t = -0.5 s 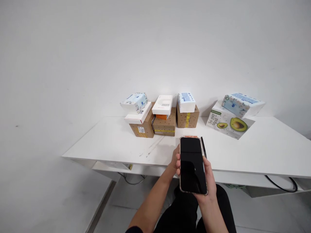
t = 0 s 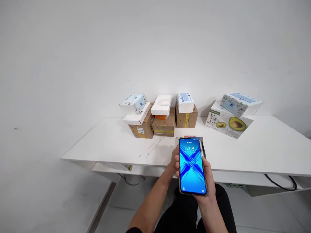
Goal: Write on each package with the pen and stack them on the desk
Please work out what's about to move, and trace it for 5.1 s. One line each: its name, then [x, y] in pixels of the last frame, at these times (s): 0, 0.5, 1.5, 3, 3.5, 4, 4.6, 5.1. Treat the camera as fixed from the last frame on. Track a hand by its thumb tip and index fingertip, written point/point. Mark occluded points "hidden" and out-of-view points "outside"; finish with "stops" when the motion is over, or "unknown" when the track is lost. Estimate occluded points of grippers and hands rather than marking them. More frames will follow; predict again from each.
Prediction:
orange and white box: hidden [187, 142] [190, 143] [249, 91] stops
smartphone: [192, 166] [201, 163] [226, 156] stops
blue and white tissue pack: [185, 102] [185, 102] [185, 102] [185, 102] [185, 102] [195, 129] [187, 153] [185, 146]
right hand: [200, 156]/[183, 151] [209, 155]/[193, 150] [184, 152]/[192, 142] unknown

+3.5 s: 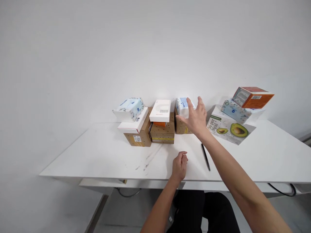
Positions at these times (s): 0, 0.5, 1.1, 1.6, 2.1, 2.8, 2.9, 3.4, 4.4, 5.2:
blue and white tissue pack: [184, 107] [199, 137] [191, 164] [190, 156] [190, 150] [188, 152] [188, 153] [188, 153] [181, 153] [188, 159]
left hand: [185, 155]/[187, 154] [177, 152]/[180, 150] [182, 151]/[184, 150] [182, 151]/[183, 145] [201, 164]/[183, 143] [196, 163]/[179, 151] [196, 164]/[180, 152] [197, 165]/[180, 153] [182, 154]/[182, 150] [183, 160]/[190, 161]
right hand: [177, 115]/[187, 100] [211, 141]/[207, 137] [204, 185]/[206, 171] [208, 167]/[206, 159] [200, 172]/[199, 161] [201, 177]/[194, 173] [201, 177]/[194, 173] [202, 177]/[195, 173] [204, 178]/[201, 174] [204, 167]/[203, 158]

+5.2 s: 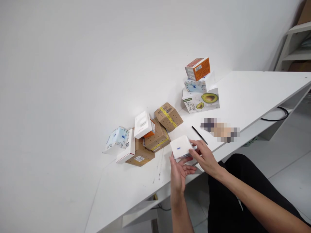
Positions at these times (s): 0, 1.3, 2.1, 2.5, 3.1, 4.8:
black pen: [199, 135] [185, 127] [177, 130] [192, 122] [194, 134] [196, 136]
smartphone: [220, 130] [220, 130] [220, 130] [220, 130] [220, 130] [185, 167]
left hand: [171, 155]/[183, 150] [184, 153]/[181, 146] stops
right hand: [190, 149]/[188, 141] [177, 135]/[178, 136] [175, 137]/[176, 140] [184, 128]/[185, 132] [199, 136]/[203, 133] [187, 154]/[172, 161]

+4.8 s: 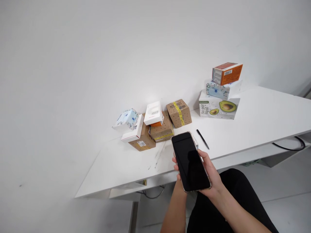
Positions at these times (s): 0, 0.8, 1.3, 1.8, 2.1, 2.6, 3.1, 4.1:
black pen: [203, 139] [203, 139] [203, 139] [203, 139] [203, 139] [203, 139] [203, 139] [210, 148]
smartphone: [190, 161] [192, 160] [223, 137] [228, 145] stops
blue and white tissue pack: hidden hidden [187, 145] [188, 145] [181, 148] [216, 123] [237, 120] [238, 121]
brown cardboard box with yellow tape: [179, 113] [179, 113] [179, 113] [179, 113] [179, 113] [179, 113] [179, 112] [184, 147]
right hand: [194, 150]/[178, 152] [196, 149]/[180, 149] [220, 143]/[222, 135] [206, 149]/[206, 137] [188, 159]/[187, 138] [218, 133]/[225, 118] [237, 129]/[237, 124] [208, 153]/[208, 154]

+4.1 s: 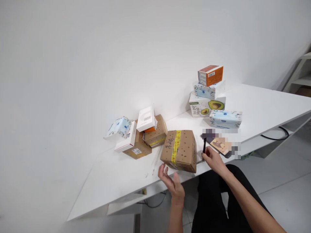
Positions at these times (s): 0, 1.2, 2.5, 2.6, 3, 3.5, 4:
black pen: [204, 148] [209, 147] [208, 145] [210, 144] [209, 145] [207, 144] [210, 143]
brown cardboard box with yellow tape: [179, 150] [181, 145] [183, 149] [183, 149] [184, 147] [182, 146] [187, 146]
left hand: [173, 172]/[162, 165] [162, 158]/[162, 153] [168, 159]/[169, 152] [169, 161]/[167, 151] [171, 165]/[171, 158] [167, 158]/[170, 158] [177, 166]/[172, 159]
right hand: [203, 154]/[203, 154] [202, 147]/[198, 145] [203, 147]/[197, 145] [203, 148]/[197, 142] [203, 148]/[197, 146] [202, 147]/[197, 143] [205, 148]/[200, 143]

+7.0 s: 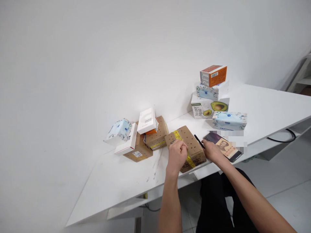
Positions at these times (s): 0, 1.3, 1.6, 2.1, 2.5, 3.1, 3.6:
smartphone: [224, 147] [226, 147] [200, 143] [191, 142] stops
brown cardboard box with yellow tape: [186, 149] [187, 150] [183, 154] [185, 157] stops
left hand: [181, 147]/[187, 151] [182, 147]/[187, 150] [175, 144]/[178, 142] [176, 144]/[180, 142] [176, 144]/[178, 140] stops
right hand: [201, 147]/[202, 145] [232, 139]/[216, 139] [204, 134]/[188, 138] [193, 134]/[181, 137] stops

